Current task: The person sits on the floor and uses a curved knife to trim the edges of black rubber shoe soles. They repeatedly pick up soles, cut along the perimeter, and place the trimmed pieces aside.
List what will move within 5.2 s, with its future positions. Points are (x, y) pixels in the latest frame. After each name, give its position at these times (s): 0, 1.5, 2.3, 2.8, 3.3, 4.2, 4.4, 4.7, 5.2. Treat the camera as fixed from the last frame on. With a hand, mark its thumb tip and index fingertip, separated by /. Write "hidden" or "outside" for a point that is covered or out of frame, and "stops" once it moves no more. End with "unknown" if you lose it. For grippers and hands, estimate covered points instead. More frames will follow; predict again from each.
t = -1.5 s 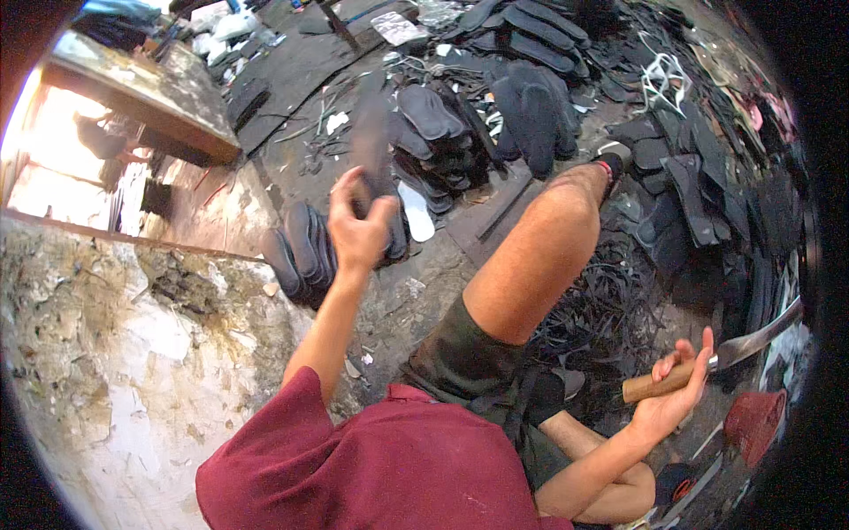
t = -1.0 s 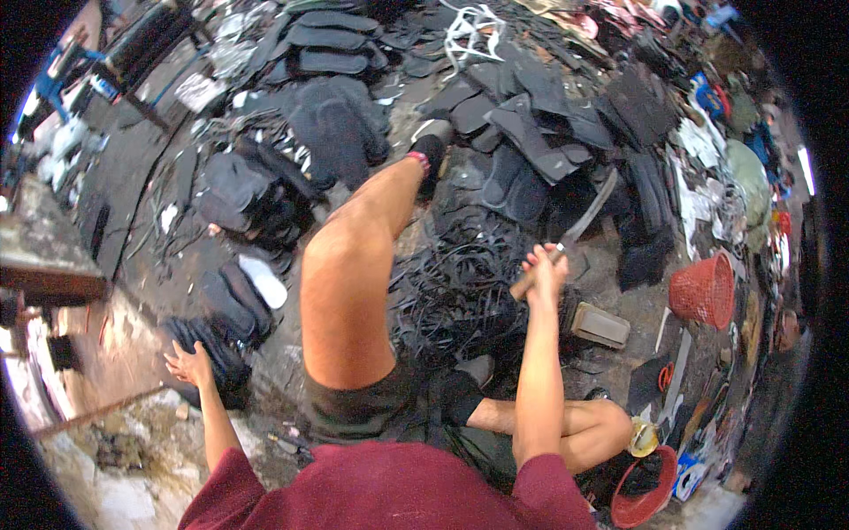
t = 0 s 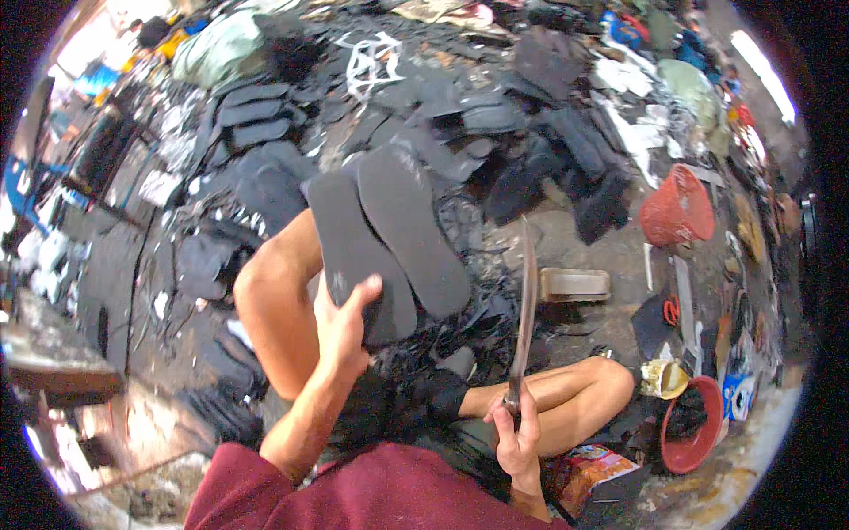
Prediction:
curved knife with wooden handle: (524, 331) (408, 213) (385, 384) (308, 331) (398, 203) (433, 366) (482, 333) (452, 286) (416, 401)
black rubber sole with small white mark: (358, 258) (348, 303) (311, 394) (309, 378) (284, 306) (347, 311) (341, 306) (357, 326) (321, 391)
black rubber sole with white lettering: (414, 232) (415, 190) stops
left hand: (380, 278)/(355, 257) (365, 334)/(348, 308) (304, 330)/(321, 323) (341, 360)/(345, 342) (301, 320)/(327, 279) (353, 339)/(375, 343) (353, 335)/(367, 334) (334, 313)/(322, 279) (295, 328)/(318, 327)
right hand: (498, 411)/(506, 380) (392, 299)/(410, 249) (424, 406)/(418, 382) (383, 331)/(359, 309) (446, 303)/(438, 272) (449, 387)/(445, 355) (477, 399)/(485, 360) (436, 395)/(451, 343) (459, 423)/(448, 403)

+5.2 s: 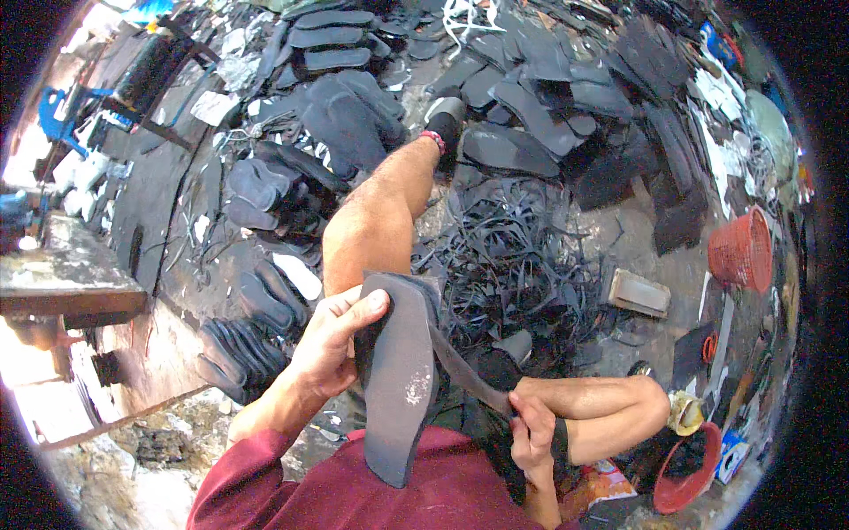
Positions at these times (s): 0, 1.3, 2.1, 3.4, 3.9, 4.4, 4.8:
curved knife with wooden handle: (475, 384) (526, 301) (587, 275) (623, 257) (527, 165) (568, 161) (568, 309)
black rubber sole with small white mark: (397, 375) (465, 250) (481, 367) (264, 283) (279, 294) stops
black rubber sole with white lettering: (509, 150) (509, 150) (509, 150) (509, 150) (497, 146) (499, 177) (424, 405)
left hand: (378, 297)/(401, 296) (477, 271)/(484, 252) (498, 347)/(502, 327) (288, 308)/(280, 312) (316, 294)/(310, 283) (431, 270)/(368, 214) (416, 286)/(433, 282)
right hand: (511, 415)/(509, 394) (549, 395)/(566, 359) (547, 333)/(550, 296) (596, 274)/(596, 266) (522, 177)/(527, 160) (510, 249)/(552, 207) (554, 384)/(572, 356)

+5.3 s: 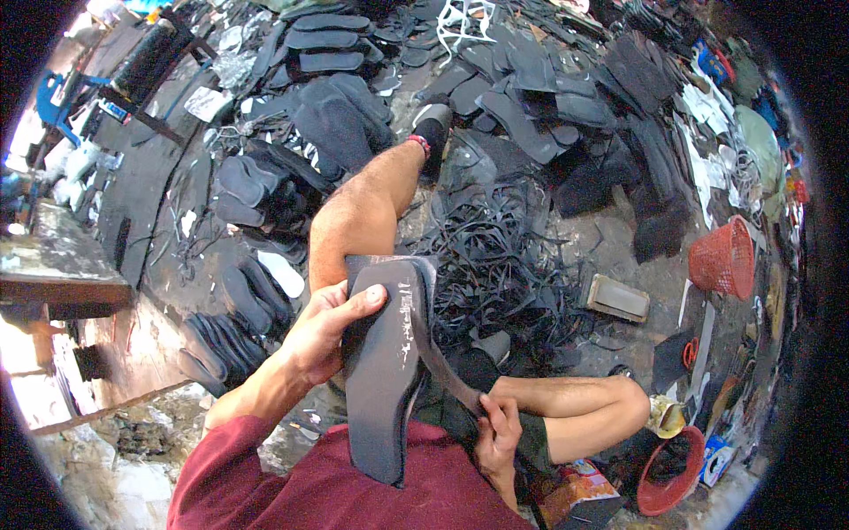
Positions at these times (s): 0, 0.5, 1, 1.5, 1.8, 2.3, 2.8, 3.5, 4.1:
curved knife with wooden handle: (448, 378) (396, 288) (342, 294) (556, 249) (505, 348) (435, 284) (362, 257) (415, 316) (408, 316)
black rubber sole with white lettering: (385, 368) (375, 340) (381, 358) (505, 245) (475, 276) (439, 300) (423, 344) (384, 332) (417, 373)
left hand: (377, 288)/(393, 295) (394, 318)/(403, 313) (398, 332)/(413, 318) (491, 234)/(483, 218) (458, 278)/(458, 255) (439, 352)/(431, 309) (392, 302)/(401, 277) (403, 327)/(412, 310) (380, 363)/(419, 349)
right hand: (479, 418)/(480, 396) (500, 334)/(483, 306) (457, 297)/(423, 269) (549, 359)/(564, 322) (538, 421)/(543, 396) (490, 349)/(490, 315) (442, 341)/(448, 303) (483, 364)/(478, 332) (511, 300)/(480, 297)

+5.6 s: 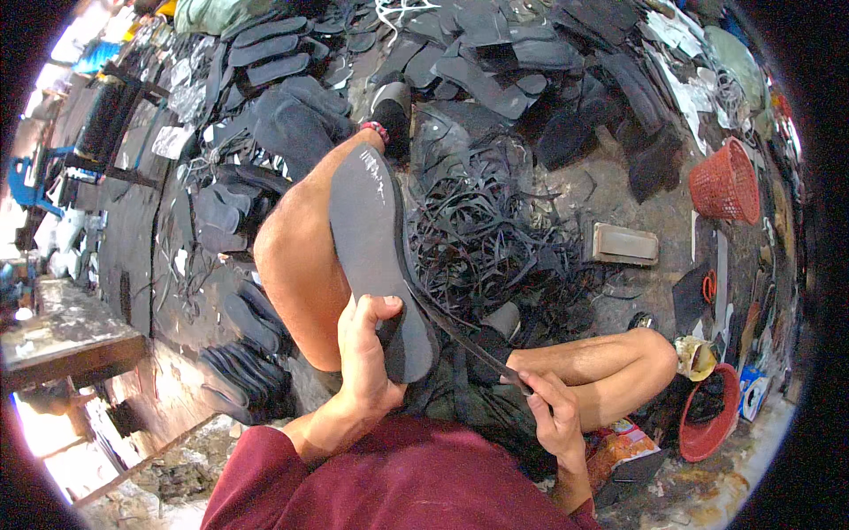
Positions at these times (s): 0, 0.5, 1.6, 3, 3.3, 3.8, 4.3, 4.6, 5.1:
curved knife with wooden handle: (475, 348) (401, 202) (704, 249) (671, 262) (610, 288) (492, 340) (405, 235) (366, 156) (489, 185)
black rubber sole with white lettering: (378, 262) (388, 261) (219, 303) (253, 321) stops
black rubber sole with white speckles: hidden hidden hidden (544, 317) (404, 220) (384, 259) (386, 267) (393, 264) (406, 317)
black rubber sole with small heel marking: hidden hidden hidden (594, 277) (460, 155) (450, 189) (465, 229) (473, 228) (488, 140)
left hand: (376, 296)/(401, 293) (395, 298)/(415, 286) (245, 302)/(217, 301) (501, 326)/(513, 275) (417, 228)/(405, 212) (392, 262)/(374, 239) (401, 294)/(378, 263) (408, 301)/(389, 265) (392, 283)/(394, 256)
right hand: (526, 391)/(519, 371) (446, 270)/(445, 238) (686, 269)/(682, 240) (634, 305)/(625, 302) (576, 365)/(590, 329) (519, 387)/(520, 363) (476, 328)/(483, 310) (445, 293)/(458, 264) (453, 361)/(479, 274)

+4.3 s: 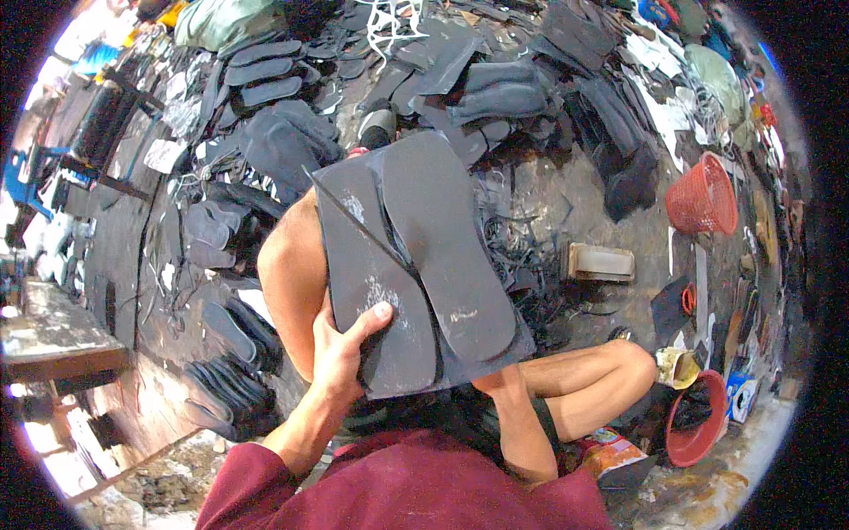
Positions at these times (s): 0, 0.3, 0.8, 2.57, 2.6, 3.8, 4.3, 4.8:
curved knife with wooden handle: (391, 254) (358, 179) (470, 207) (507, 293) (509, 312) (373, 238) (430, 344) (352, 329)
black rubber sole with white speckles: (374, 281) (380, 280) (393, 321) (407, 197) (409, 198) (378, 344) (372, 385) (408, 394)
black rubber sole with small heel marking: (448, 249) (455, 249) (479, 167) stops
left hand: (389, 306)/(367, 279) (395, 312)/(377, 280) (381, 293)/(383, 270) (426, 200)/(427, 182) (431, 203)/(430, 186) (371, 341)/(365, 289) (355, 329)/(366, 316) (405, 364)/(420, 337)
right hand: (459, 343)/(466, 325) (428, 309)/(441, 281) (436, 369)/(461, 288) (514, 364)/(542, 331) (516, 370)/(538, 339) (438, 292)/(423, 243) (490, 376)/(481, 346) (457, 319)/(416, 289)

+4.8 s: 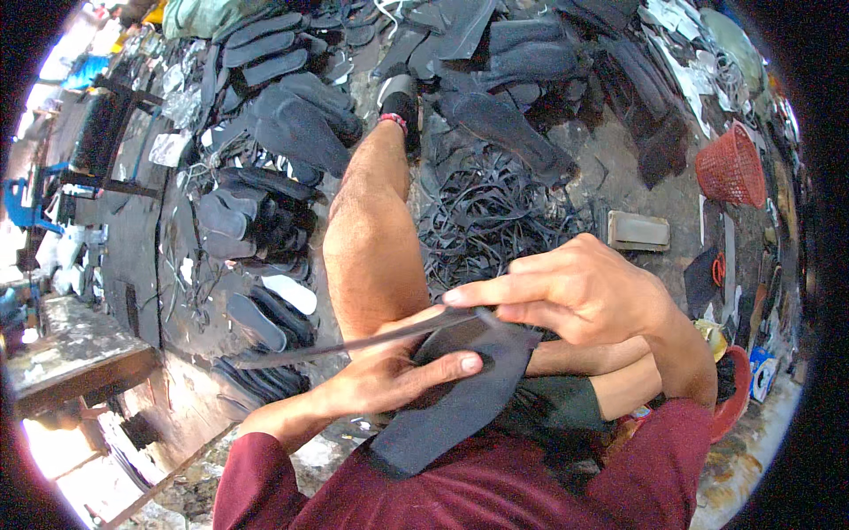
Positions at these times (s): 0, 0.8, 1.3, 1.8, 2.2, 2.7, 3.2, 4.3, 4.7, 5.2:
curved knife with wooden handle: (398, 334) (517, 319) (605, 209) (637, 193) (630, 245) (620, 255) (609, 242) (448, 279) (400, 296) (715, 133)
black rubber sole with white speckles: (458, 391) (416, 245) (467, 351) (555, 253) outside (243, 16) stops
black rubber sole with small heel marking: (509, 132) (509, 132) (509, 132) (509, 132) (509, 132) (528, 137) (516, 167) (420, 371) (434, 377) (613, 260)
left hand: (457, 364)/(467, 329) (434, 271)/(435, 252) (474, 323)/(462, 323) (506, 340)/(505, 286) (271, 28)/(283, 36) (472, 120)/(432, 90) (478, 137)/(442, 133) (416, 314)/(419, 301) (455, 334)/(450, 311) (477, 336)/(467, 285)
right hand: (514, 313)/(469, 283) (563, 376)/(561, 350) (578, 289)/(574, 241) (598, 228)/(601, 205) (603, 263)/(600, 253) (586, 271)/(587, 262) (585, 271)/(586, 259) (517, 322)/(507, 293) (507, 285)/(469, 263) (735, 217)/(718, 188)

